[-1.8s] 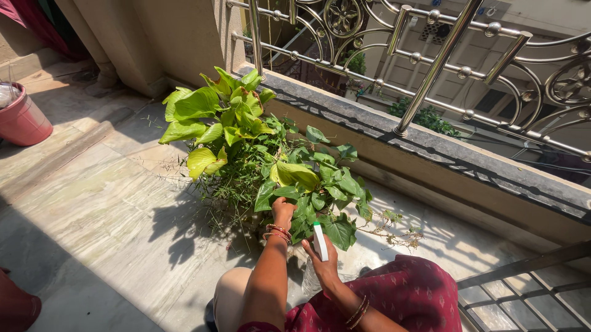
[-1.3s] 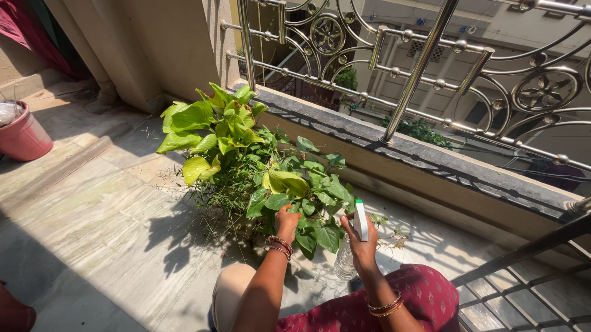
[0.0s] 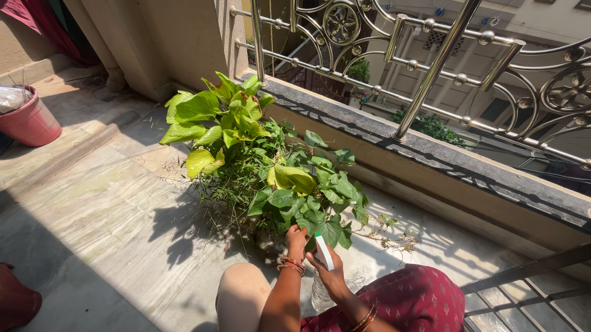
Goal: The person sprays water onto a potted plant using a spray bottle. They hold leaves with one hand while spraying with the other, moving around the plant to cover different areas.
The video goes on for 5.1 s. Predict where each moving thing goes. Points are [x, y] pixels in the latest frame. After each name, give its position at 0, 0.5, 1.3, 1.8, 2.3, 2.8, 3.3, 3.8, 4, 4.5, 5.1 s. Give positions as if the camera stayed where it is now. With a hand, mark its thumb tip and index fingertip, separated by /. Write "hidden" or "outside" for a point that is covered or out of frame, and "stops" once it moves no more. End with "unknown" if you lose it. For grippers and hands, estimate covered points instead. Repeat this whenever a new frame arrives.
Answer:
clear spray bottle with white and green nozzle: [322, 274] [320, 277] [320, 278] [321, 274] [323, 273] [340, 253] [343, 254] [331, 263] [328, 262] [319, 263] [320, 263]
left hand: [308, 224]/[304, 219] [309, 227]/[299, 214] [312, 228]/[300, 214] [313, 227]/[301, 213] [315, 225]/[303, 213] [323, 239]/[319, 237] [334, 231]/[317, 226] [319, 216]/[318, 214] [311, 211]/[312, 205] [310, 210]/[311, 194] [308, 198]/[312, 193]
right hand: [308, 256]/[313, 252] [304, 261]/[310, 260] [304, 266]/[311, 262] [308, 260]/[314, 256] [309, 259]/[314, 256] [331, 235]/[336, 230] [333, 238]/[337, 232] [318, 246]/[323, 241] [313, 248]/[319, 242] [306, 251]/[312, 241] [304, 247]/[311, 245]

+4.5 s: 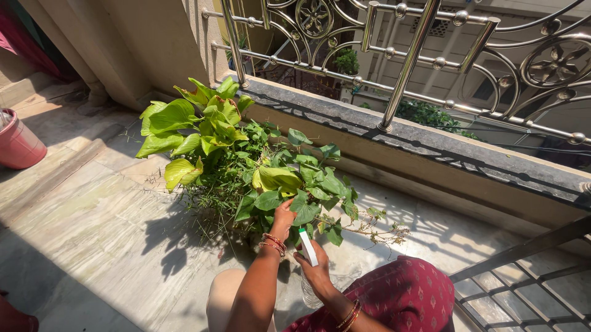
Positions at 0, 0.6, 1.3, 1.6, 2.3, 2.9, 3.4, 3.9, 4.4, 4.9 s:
left hand: [299, 213]/[299, 196] [296, 201]/[300, 195] [293, 200]/[297, 194] [294, 199]/[298, 193] [294, 198]/[298, 193] [293, 198]/[297, 193] [294, 197]/[297, 192] [278, 196]/[284, 197] [294, 214]/[295, 219] [304, 234]/[313, 221]

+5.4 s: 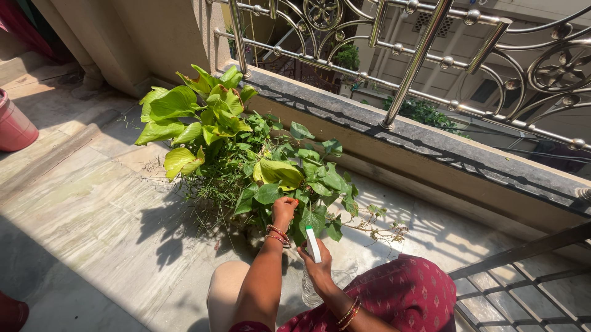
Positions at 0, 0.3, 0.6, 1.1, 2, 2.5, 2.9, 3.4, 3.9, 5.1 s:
left hand: [298, 200]/[296, 203] [303, 202]/[299, 204] [304, 202]/[302, 204] [290, 195]/[293, 193] [289, 223]/[281, 210] [289, 212]/[272, 206] [292, 210]/[278, 198] [291, 204]/[277, 197] [291, 205]/[277, 196] [279, 201]/[281, 196]

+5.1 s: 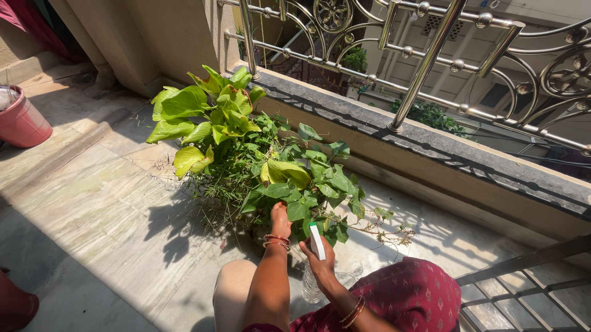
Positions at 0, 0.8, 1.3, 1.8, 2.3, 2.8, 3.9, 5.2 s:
clear spray bottle with white and green nozzle: [315, 262] [314, 263] [313, 263] [316, 262] [315, 261] [315, 260] [318, 258] [341, 239]
left hand: [284, 201]/[286, 197] [302, 217]/[283, 220] [298, 208]/[297, 205] [303, 195]/[303, 197] [299, 194]/[300, 193] [299, 194]/[301, 194] [294, 196]/[297, 197] [303, 219]/[303, 220]
right hand: [301, 244]/[307, 241] [299, 246]/[306, 244] [297, 246]/[304, 245] [299, 244]/[306, 243] [300, 244]/[307, 243] [297, 245]/[304, 243] [303, 241]/[309, 239] [327, 222]/[332, 217]

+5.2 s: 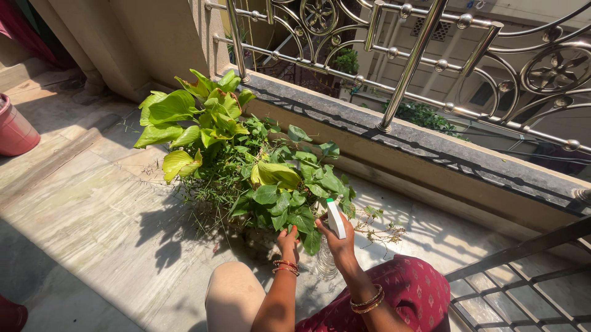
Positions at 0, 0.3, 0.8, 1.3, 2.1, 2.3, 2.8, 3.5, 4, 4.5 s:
clear spray bottle with white and green nozzle: [331, 238] [323, 241] [307, 259] [308, 259] [307, 258] [305, 258] [306, 257] [315, 247] [333, 237] [335, 239]
left hand: [295, 220]/[296, 221] [292, 208]/[290, 210] [292, 199]/[289, 199] [290, 201]/[290, 195] [286, 198]/[288, 197] [285, 200]/[288, 198] [286, 199]/[288, 198] [289, 203]/[293, 203] [316, 232]/[303, 234] [316, 230]/[316, 231]
right hand: [317, 221]/[322, 216] [307, 226]/[311, 224] [289, 247]/[295, 242] [292, 244]/[298, 243] [290, 246]/[296, 244] [289, 246]/[295, 241] [290, 244]/[296, 241] [301, 234]/[304, 228] [318, 225]/[323, 218] [320, 225]/[323, 218]

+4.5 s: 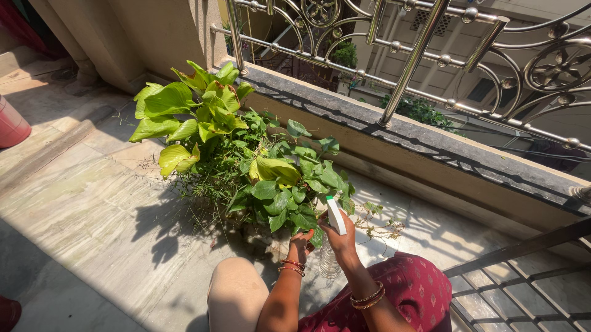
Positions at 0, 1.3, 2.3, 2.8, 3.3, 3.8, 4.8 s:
clear spray bottle with white and green nozzle: [333, 236] [305, 254] [309, 254] [304, 254] [305, 253] [325, 237] [353, 222]
left hand: [314, 226]/[313, 227] [295, 197]/[292, 188] [291, 195]/[290, 186] [292, 195]/[291, 186] [294, 195]/[293, 187] [297, 205]/[292, 184] [330, 224]/[327, 225]
right hand: [319, 223]/[321, 215] [291, 241]/[295, 237] [295, 237]/[300, 234] [288, 241]/[293, 237] [290, 239]/[295, 234] [313, 218]/[317, 214] [341, 207]/[347, 199]

